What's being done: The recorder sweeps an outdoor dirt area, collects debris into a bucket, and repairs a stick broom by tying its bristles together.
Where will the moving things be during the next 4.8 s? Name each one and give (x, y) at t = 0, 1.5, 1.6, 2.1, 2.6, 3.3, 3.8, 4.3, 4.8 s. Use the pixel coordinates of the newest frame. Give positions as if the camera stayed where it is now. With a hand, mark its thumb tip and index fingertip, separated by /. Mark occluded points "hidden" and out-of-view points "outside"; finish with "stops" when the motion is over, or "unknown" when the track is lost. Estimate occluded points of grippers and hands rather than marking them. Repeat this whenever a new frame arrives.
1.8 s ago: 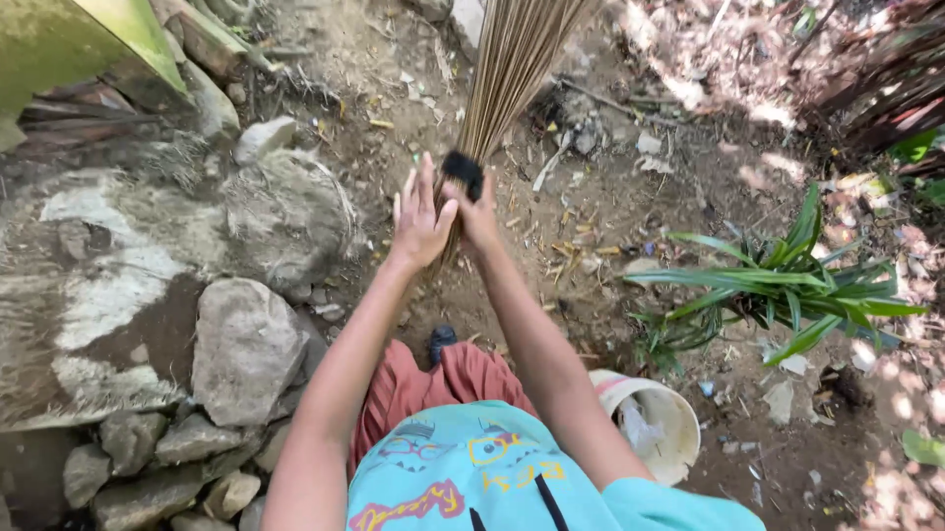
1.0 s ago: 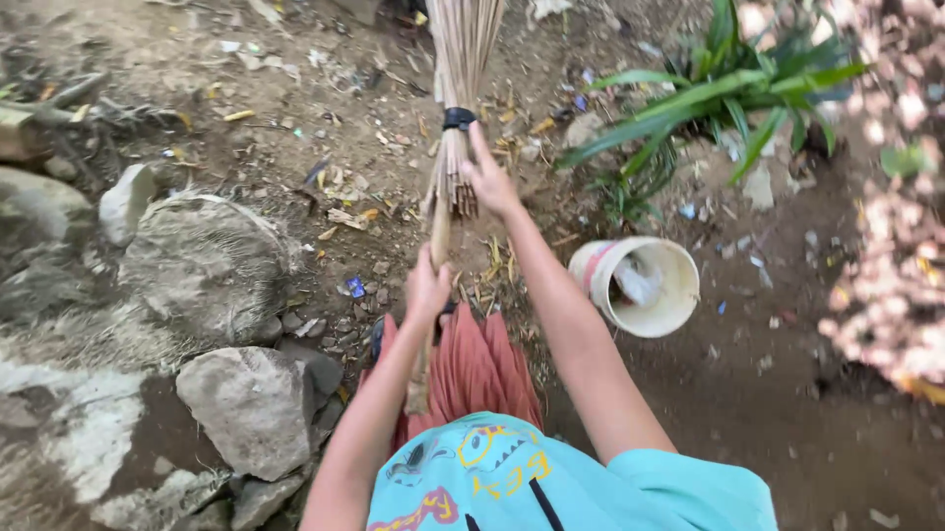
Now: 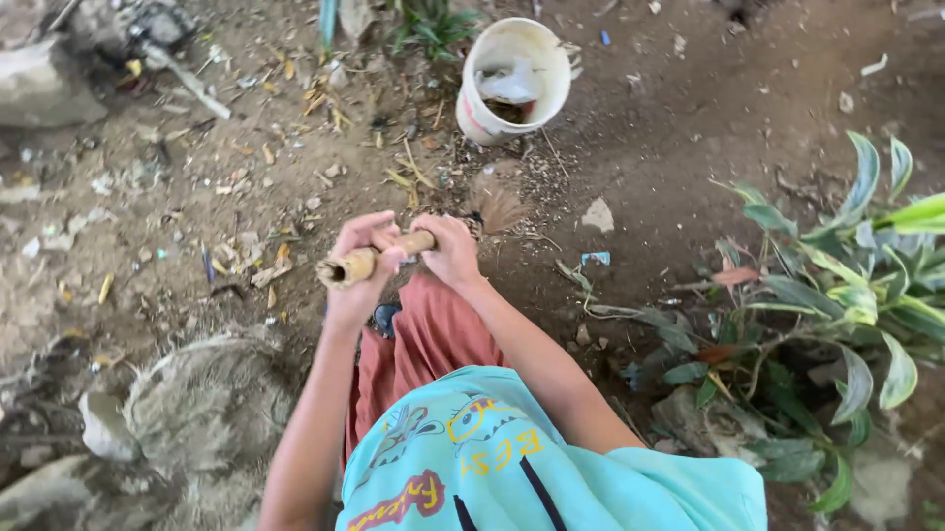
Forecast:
stick broom with bamboo handle: (421, 240) (600, 203) (609, 200) (500, 196) (542, 194) (496, 201) (591, 198) (472, 190) (514, 214)
left hand: (402, 254)/(388, 218) (636, 238)/(627, 204) (622, 228)/(616, 201) (551, 227)/(547, 213) (597, 242)/(582, 219) (561, 241)/(562, 220) (609, 231)/(611, 209) (548, 223)/(547, 209) (522, 241)/(522, 224)
right hand: (426, 249)/(417, 232) (561, 219)/(570, 216) (575, 218)/(580, 212) (469, 230)/(469, 221) (498, 240)/(505, 222) (473, 241)/(468, 222) (546, 220)/(548, 213) (448, 221)/(446, 210) (482, 237)/(490, 233)

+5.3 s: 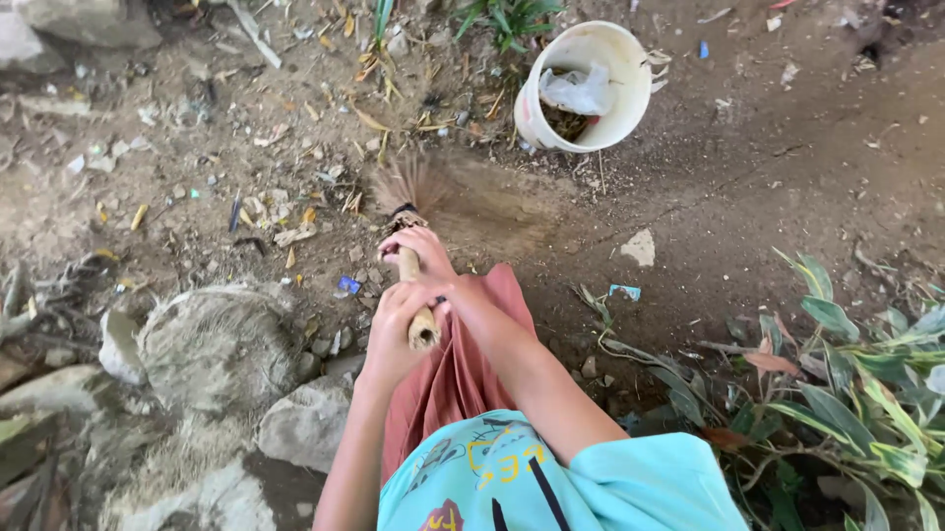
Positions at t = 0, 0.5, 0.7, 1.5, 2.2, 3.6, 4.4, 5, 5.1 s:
stick broom with bamboo handle: (408, 243) (489, 278) (442, 261) (365, 262) (477, 350) (501, 367) (525, 451) outside outside
left hand: (446, 306)/(444, 288) (471, 328)/(473, 308) (444, 307)/(447, 289) (424, 275)/(386, 275) (534, 364)/(513, 371) (595, 420)/(581, 426) (595, 493)/(573, 507) outside outside
right hand: (383, 261)/(383, 251) (460, 292)/(465, 278) (424, 275)/(422, 268) (382, 276)/(378, 264) (510, 343)/(498, 340) (514, 355)/(503, 344) (532, 425)/(517, 421) outside/(540, 525) (537, 506)/(518, 506)

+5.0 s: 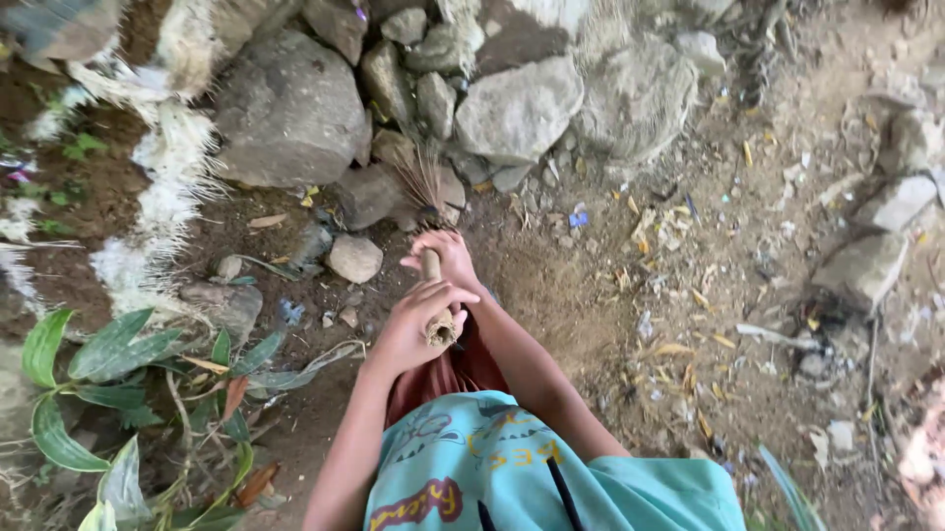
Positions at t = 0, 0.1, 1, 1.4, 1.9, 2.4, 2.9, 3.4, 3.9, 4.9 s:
stick broom with bamboo handle: (431, 248) (456, 246) (429, 182) (418, 205) (432, 208) (387, 171) (439, 234) (432, 208) (401, 203) (366, 188)
left hand: (459, 323)/(472, 299) (460, 307)/(465, 283) (429, 229)/(429, 203) (397, 271)/(394, 243) (419, 261)/(420, 239) (382, 221)/(380, 203) (388, 225)/(376, 210) (373, 253)/(358, 244) (362, 250)/(358, 239) (300, 252)/(286, 242)
right hand: (406, 267)/(423, 258) (428, 264)/(443, 253) (391, 209)/(410, 200) (378, 245)/(403, 228) (403, 236)/(420, 224) (352, 199)/(370, 186) (442, 249)/(417, 221) (449, 179)/(429, 197) (416, 184)/(420, 191) (394, 177)/(391, 182)

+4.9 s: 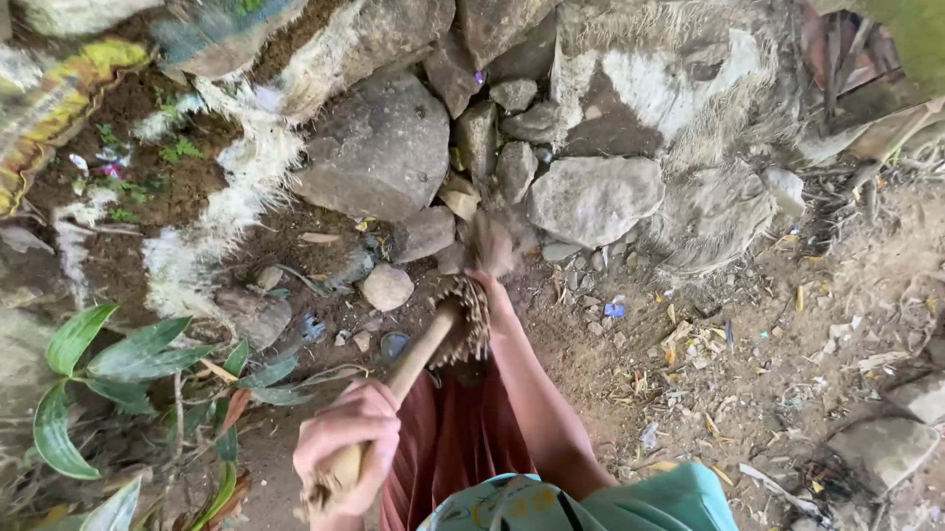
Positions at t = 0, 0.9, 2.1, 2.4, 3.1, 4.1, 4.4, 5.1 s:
stick broom with bamboo handle: (455, 307) (448, 251) (551, 380) (505, 320) (566, 384) (573, 361) (520, 348) (513, 349)
left hand: (392, 424)/(384, 419) (424, 363)/(425, 353) (508, 418)/(509, 407) (511, 424)/(517, 418) (568, 443)/(576, 424) (587, 463)/(594, 451) (540, 412)/(547, 398) (560, 428)/(571, 415)
right hand: (472, 271)/(466, 273) (456, 221)/(452, 230) (566, 353)/(558, 349) (510, 295)/(498, 286) (565, 351)/(551, 347) (565, 340)/(558, 325) (509, 329)/(501, 328) (498, 333)/(494, 322)

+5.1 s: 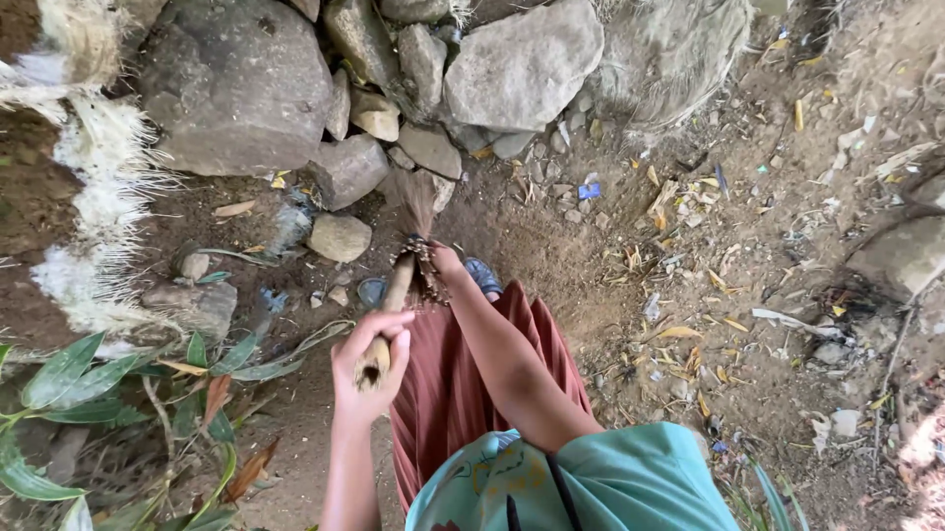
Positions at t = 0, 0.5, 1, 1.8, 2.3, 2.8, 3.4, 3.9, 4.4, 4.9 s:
stick broom with bamboo handle: (409, 261) (446, 270) (406, 267) (465, 274) (317, 374) outside outside (270, 519) (193, 513) (298, 503)
left hand: (405, 337)/(405, 321) (377, 399)/(373, 381) (377, 345)/(375, 331) (423, 347)/(425, 329) outside outside outside outside outside outside
right hand: (426, 247)/(420, 236) (476, 251)/(476, 233) (433, 256)/(450, 242) (486, 251)/(484, 239) (387, 377)/(354, 294) (182, 479)/(107, 452) (284, 518)/(260, 505) (321, 457)/(308, 444) (268, 442)/(246, 432) (344, 451)/(340, 440)

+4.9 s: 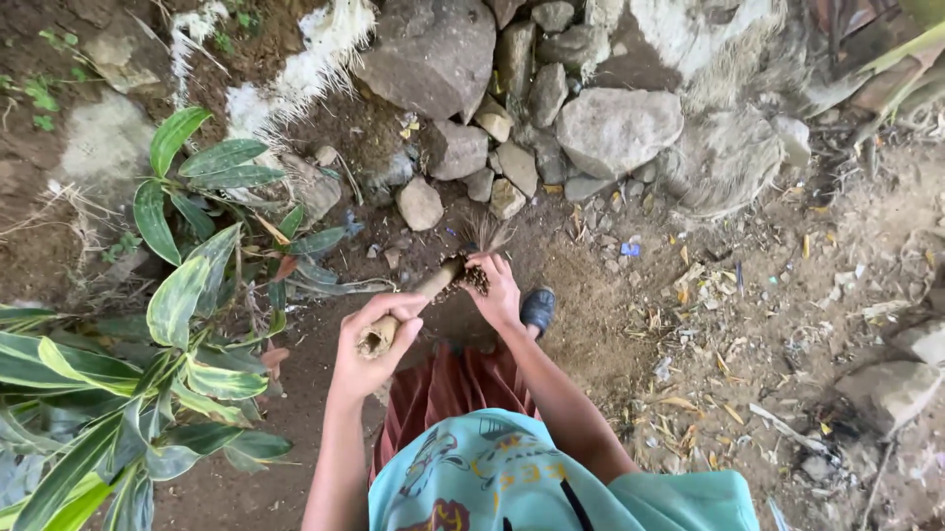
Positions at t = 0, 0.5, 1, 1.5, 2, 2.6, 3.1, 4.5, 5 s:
stick broom with bamboo handle: (455, 270) (525, 178) (480, 237) (434, 246) (474, 274) (492, 248) (532, 246) (549, 283) (519, 258)
left hand: (418, 324)/(418, 300) (509, 223)/(513, 205) (494, 222)/(489, 200) (455, 273)/(456, 259) (422, 297)/(416, 289) (509, 282)/(511, 270) (544, 270)/(548, 245) (536, 290)/(541, 272) (537, 297)/(549, 274)
right hand: (463, 285)/(471, 266) (528, 203)/(532, 180) (475, 253)/(473, 238) (458, 259)/(444, 246) (482, 297)/(479, 250) (465, 262)/(471, 248) (489, 264)/(502, 263) (521, 290)/(525, 284) (484, 266)/(491, 260)

